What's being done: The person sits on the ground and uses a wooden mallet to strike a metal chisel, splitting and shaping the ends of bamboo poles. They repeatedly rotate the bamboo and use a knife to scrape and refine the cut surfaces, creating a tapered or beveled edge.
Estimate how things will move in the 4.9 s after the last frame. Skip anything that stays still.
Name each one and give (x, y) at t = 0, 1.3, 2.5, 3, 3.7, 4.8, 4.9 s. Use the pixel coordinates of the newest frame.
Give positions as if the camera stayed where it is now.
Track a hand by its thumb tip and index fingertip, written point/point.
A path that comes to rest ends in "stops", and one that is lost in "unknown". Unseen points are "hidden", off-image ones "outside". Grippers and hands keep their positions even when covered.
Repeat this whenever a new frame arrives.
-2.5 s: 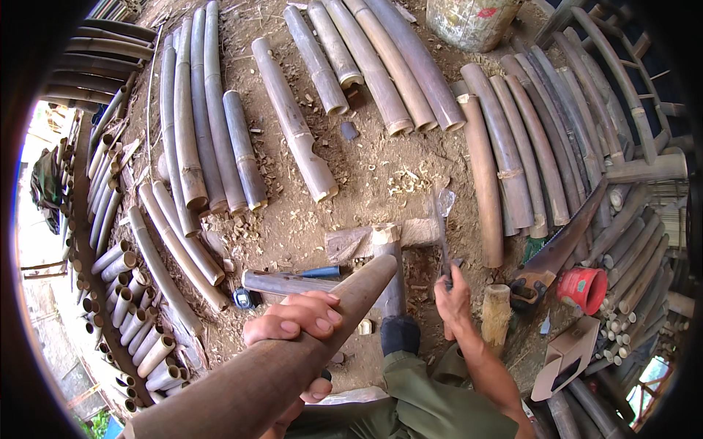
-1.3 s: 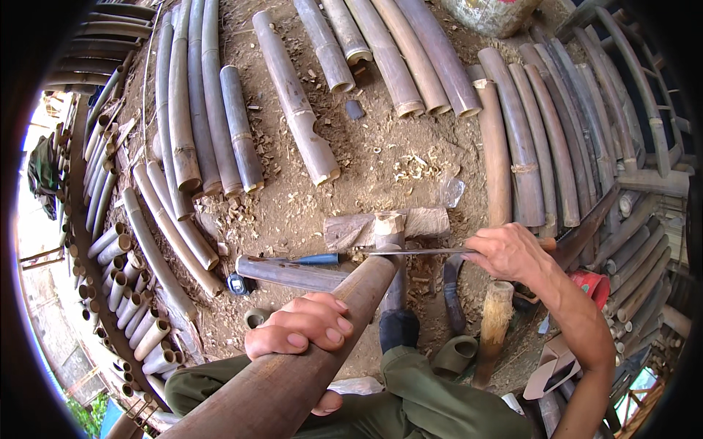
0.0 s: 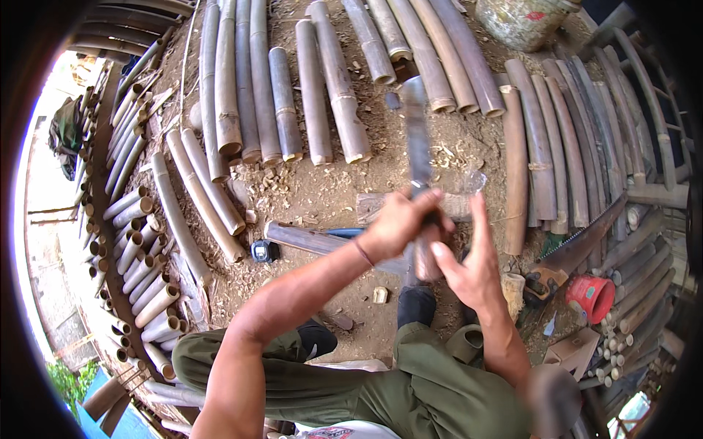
long machete with wooden handle: (418, 159) (376, 206) (362, 210) (365, 209) (374, 181) (355, 253) (356, 252)
frayed wooden mallet: (512, 299) (541, 262) (534, 162) (460, 217) (542, 164) (500, 200) (498, 201)
left hand: (439, 191)/(440, 202) (360, 213)/(328, 216) (351, 215)/(323, 216) (354, 214)/(327, 213) (363, 185)/(327, 174) (331, 259)/(325, 251) (332, 258)/(326, 250)
right hand: (443, 245)/(483, 194) (537, 315)/(535, 270) (496, 210)/(531, 163) (472, 242)/(491, 193) (525, 221)/(541, 176) (494, 263)/(517, 204) (493, 263)/(517, 204)

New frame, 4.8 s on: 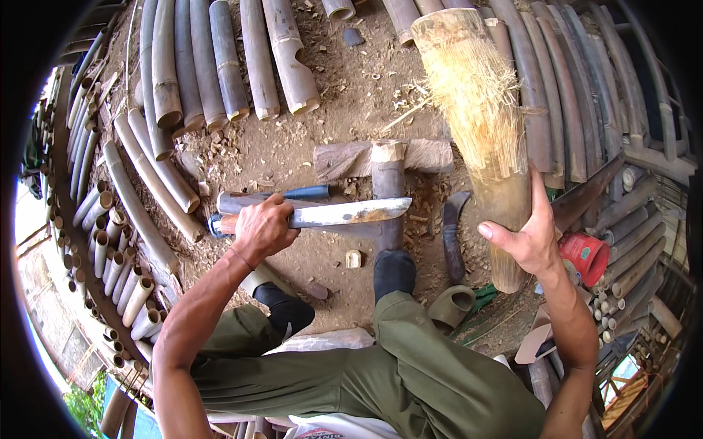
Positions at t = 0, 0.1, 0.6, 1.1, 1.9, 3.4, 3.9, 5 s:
long machete with wooden handle: (319, 216) (319, 215) (319, 212) (321, 206) (317, 201) (312, 170) (320, 161) (288, 181)
frayed wooden mallet: (491, 148) (489, 149) (425, 179) (402, 328) (446, 217) (454, 265) (531, 183) (463, 140)
left hand: (292, 226)/(284, 218) (293, 226)/(285, 217) (293, 222)/(284, 217) (290, 212)/(283, 210) (291, 211)/(283, 208) (295, 192)/(278, 195) (299, 166)/(259, 173) (298, 190)/(279, 180)
right hand: (485, 227)/(511, 153) (484, 228)/(511, 153) (459, 251)/(480, 175) (441, 265)/(423, 252) (466, 228)/(455, 203) (478, 314)/(493, 264) (517, 266)/(541, 191) (460, 207)/(490, 143)

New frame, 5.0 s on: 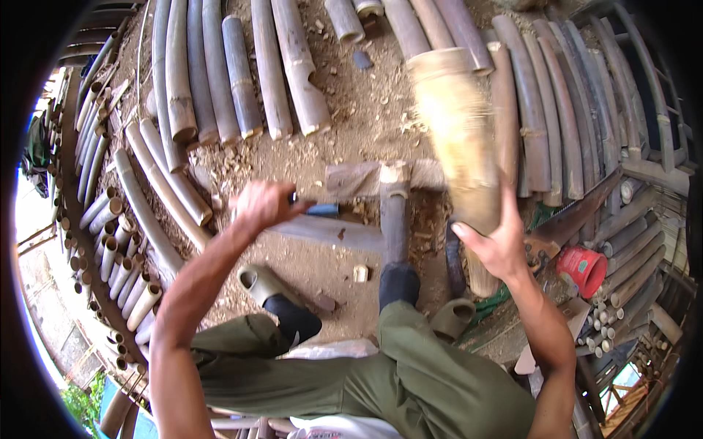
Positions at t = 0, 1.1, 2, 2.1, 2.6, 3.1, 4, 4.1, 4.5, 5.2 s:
long machete with wooden handle: (302, 200) (329, 215) (272, 97) stops
frayed wooden mallet: (467, 165) (433, 231) (434, 209) stops
curved carving knife with dark handle: (454, 252) (454, 252) (483, 254) (491, 243) (430, 215) (422, 211) (426, 161) (428, 158) (395, 248) (370, 210)
left hand: (311, 208)/(292, 198) (303, 225)/(295, 211) (337, 196)/(328, 179) (407, 282)/(403, 260) (424, 228)/(442, 227) (423, 228)/(424, 243) (399, 204)/(423, 204) (405, 211)/(427, 215) (384, 307)/(372, 274) (344, 255)/(335, 243)
right hand: (461, 229)/(491, 169) (455, 231)/(437, 215) (470, 282)/(483, 255) (481, 281)/(486, 245) (446, 256)/(442, 236) (423, 260)/(425, 237) (423, 222)/(423, 215) (423, 222)/(424, 215) (388, 249)/(383, 264) (368, 213)/(353, 229)

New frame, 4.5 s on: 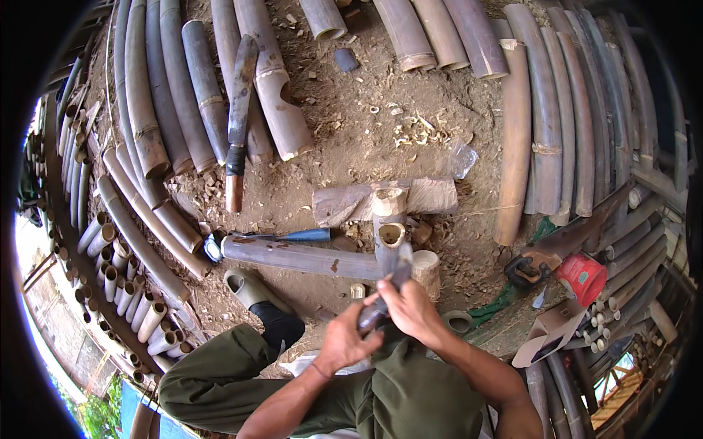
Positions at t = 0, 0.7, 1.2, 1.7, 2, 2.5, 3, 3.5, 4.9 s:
curved carving knife with dark handle: (387, 294) (352, 277) (387, 251) (396, 282) (363, 284) (358, 280) (399, 289) (370, 246) (410, 239)
left hand: (380, 332)/(366, 298) (336, 300)/(325, 285) (351, 260)/(346, 253) (375, 315)/(368, 301) (327, 306)/(330, 287) (321, 291)/(325, 278) (403, 322)/(388, 286) (345, 252)/(336, 244) (402, 234)/(415, 238)
right hand: (381, 280)/(377, 292) (357, 252)/(342, 269) (396, 244)/(376, 244) (394, 264)/(380, 276) (377, 270)/(361, 275) (371, 269)/(356, 273) (397, 265)/(391, 279) (393, 237)/(375, 231) (420, 251)/(425, 249)

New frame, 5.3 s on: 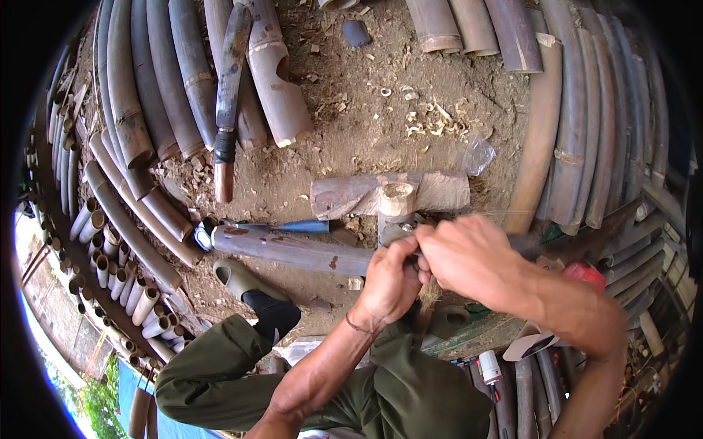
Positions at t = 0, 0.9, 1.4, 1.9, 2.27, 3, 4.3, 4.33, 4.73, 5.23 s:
curved carving knife with dark handle: (417, 244) (387, 276) (431, 276) (428, 278) (402, 276) (427, 253) (364, 252) (371, 247) (357, 257) (393, 288)
left hand: (407, 237)/(427, 245) (394, 255)/(381, 274) (419, 257)/(440, 253) (418, 254)/(440, 253) (402, 261)/(407, 280) (421, 238)/(435, 258) (326, 265)/(320, 252) (334, 258)/(329, 248) (329, 260)/(329, 251) (386, 318)/(376, 295)
right hand: (430, 265)/(437, 256) (374, 287)/(389, 275) (447, 288)/(443, 261) (436, 288)/(442, 267) (400, 296)/(407, 274) (437, 266)/(439, 246) (391, 235)/(363, 238) (401, 234)/(375, 235) (395, 251)/(368, 244) (392, 265)/(386, 274)

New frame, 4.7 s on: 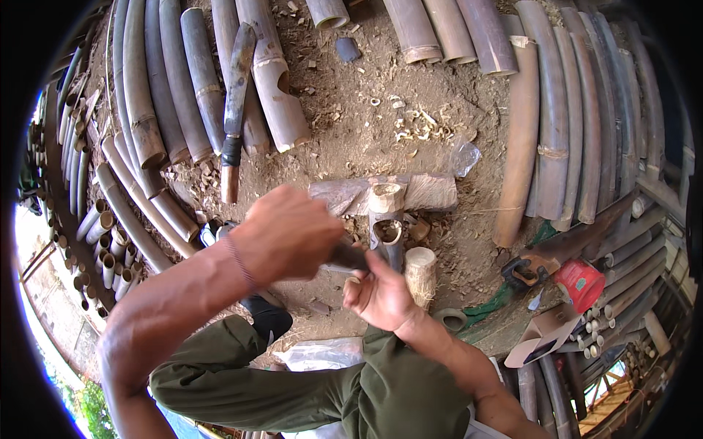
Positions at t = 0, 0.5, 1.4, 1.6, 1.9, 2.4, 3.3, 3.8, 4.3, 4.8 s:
curved carving knife with dark handle: (346, 254) (386, 287) (386, 283) (393, 277) (346, 263) (360, 198) (421, 249) (429, 220) (415, 266) (379, 271)
left hand: (320, 255)/(319, 247) (380, 317)/(371, 296) (376, 320)/(368, 299) (393, 314)/(381, 289) (331, 286)/(323, 268) (366, 221)/(354, 220) (416, 239)/(420, 260) (376, 230)/(389, 242) (408, 252)/(425, 263) (378, 260)/(371, 267)
right hand: (382, 249)/(357, 242) (383, 264)/(378, 274) (384, 263)/(377, 271) (390, 257)/(384, 270) (346, 252)/(339, 259) (405, 225)/(385, 222) (430, 262)/(432, 250) (408, 251)/(411, 250) (423, 277)/(430, 263) (369, 284)/(379, 270)

